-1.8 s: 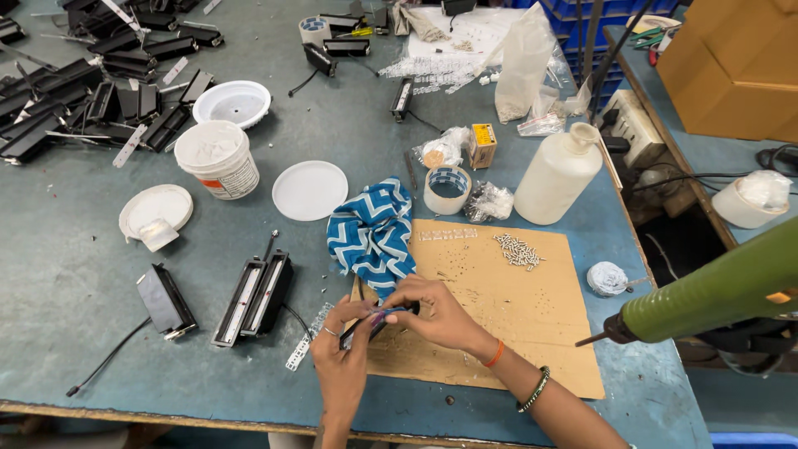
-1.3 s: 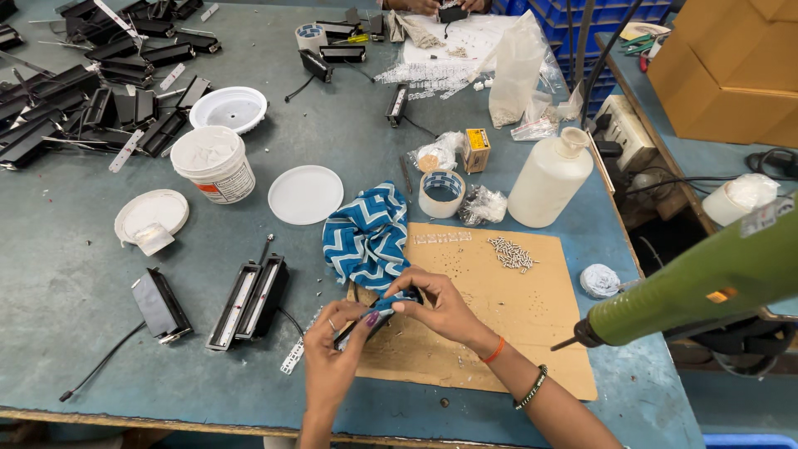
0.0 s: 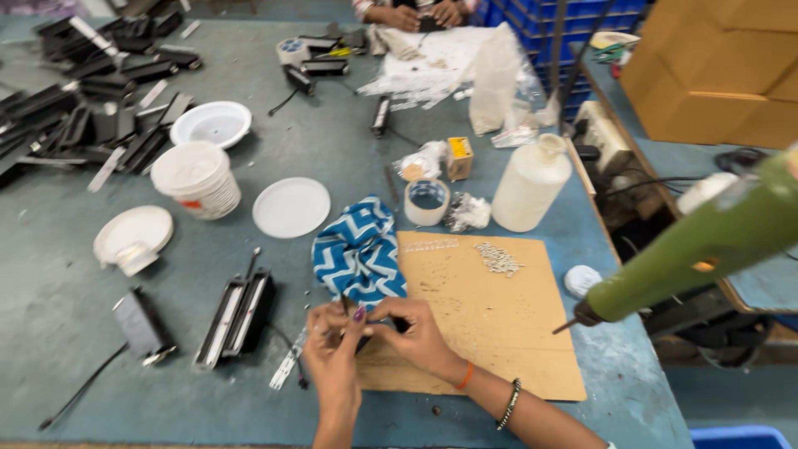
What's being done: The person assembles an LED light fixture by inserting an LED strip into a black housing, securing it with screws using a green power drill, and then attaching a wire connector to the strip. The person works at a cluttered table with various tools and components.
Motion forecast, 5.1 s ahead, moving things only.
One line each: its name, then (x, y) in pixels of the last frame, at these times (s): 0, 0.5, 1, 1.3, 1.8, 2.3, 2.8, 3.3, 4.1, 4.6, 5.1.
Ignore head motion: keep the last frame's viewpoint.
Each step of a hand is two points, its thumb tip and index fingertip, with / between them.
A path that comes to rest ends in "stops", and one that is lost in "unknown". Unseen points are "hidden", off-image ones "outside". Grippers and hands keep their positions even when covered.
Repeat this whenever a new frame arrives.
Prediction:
black LED light housing with cable: (370, 328) (359, 336) (361, 335) (361, 331) (341, 347) (343, 349) (345, 351) (342, 351) (340, 354) (340, 358) (341, 361)
blue and white zigzag cloth: (358, 253) (356, 254) (358, 254) (356, 252) (349, 257) (346, 261) (344, 261) (340, 263) stops
left hand: (359, 316)/(353, 325) (360, 321)/(357, 306) (353, 314)/(345, 309) (349, 313)/(346, 315) (352, 363)/(316, 325) (349, 363)/(326, 332) (352, 365)/(331, 334) (350, 364)/(325, 333) (350, 365)/(323, 333) stops
right hand: (366, 327)/(366, 321) (367, 323)/(367, 319) (368, 327)/(363, 309) (368, 327)/(365, 317) (361, 343)/(354, 334) (355, 354)/(353, 345) (358, 355)/(351, 345) (362, 357)/(342, 348) (358, 348)/(356, 342) (355, 352)/(353, 347) (349, 352)/(348, 345)

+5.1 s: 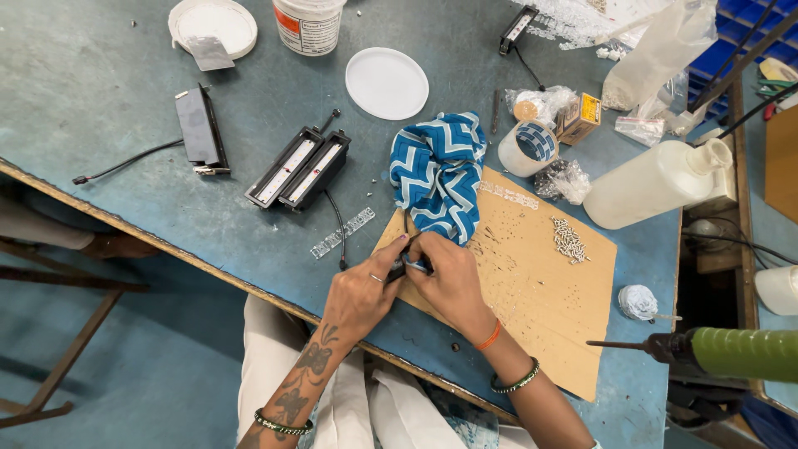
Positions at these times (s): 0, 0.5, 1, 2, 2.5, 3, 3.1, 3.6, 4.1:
black LED light housing with cable: (400, 266) (400, 264) (402, 263) (404, 260) (402, 261) (422, 255) (422, 254) (421, 249) (420, 246)
blue and white zigzag cloth: (438, 175) (439, 174) (439, 169) (442, 166) (444, 167) (451, 156) stops
left hand: (400, 277)/(401, 234) (400, 281)/(397, 233) (399, 278)/(396, 234) (400, 274)/(393, 231) (401, 275)/(393, 230) (388, 270)/(392, 221) (388, 268)/(390, 220) (393, 265)/(389, 218) (393, 261)/(388, 218)
right hand: (411, 261)/(416, 255) (410, 262)/(415, 247) (415, 264)/(418, 249) (426, 253)/(418, 244) (421, 260)/(411, 251) (480, 228)/(473, 221) (484, 224)/(478, 217) (480, 221)/(480, 211) (471, 226)/(471, 215)

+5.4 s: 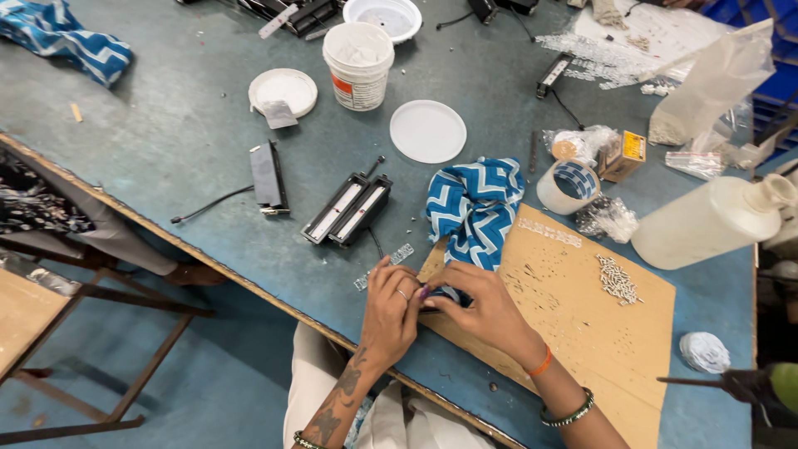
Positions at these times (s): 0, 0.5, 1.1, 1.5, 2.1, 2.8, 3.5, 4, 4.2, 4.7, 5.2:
black LED light housing with cable: (431, 299) (427, 301) (435, 297) (435, 301) (445, 286) (450, 285) (450, 283) (451, 284) (450, 283) stops
left hand: (423, 289)/(420, 293) (421, 289)/(416, 287) (414, 294)/(411, 283) (418, 321)/(438, 283) (427, 287)/(429, 276) (432, 288)/(434, 277) (434, 289)/(435, 280) stops
right hand: (428, 303)/(428, 289) (433, 296)/(432, 289) (448, 305)/(449, 297) (446, 321)/(447, 311) (452, 311)/(452, 303) (449, 300)/(452, 295) (448, 300)/(448, 295) (448, 298)/(451, 293) stops

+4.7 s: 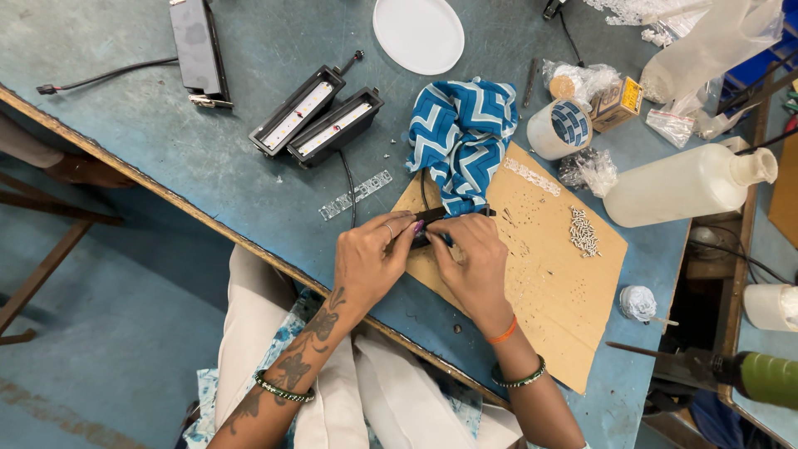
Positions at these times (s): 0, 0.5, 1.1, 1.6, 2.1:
right hand: (431, 236)/(433, 229) (427, 232)/(433, 227) (430, 234)/(435, 226) (432, 232)/(435, 224) (441, 252)/(426, 240)

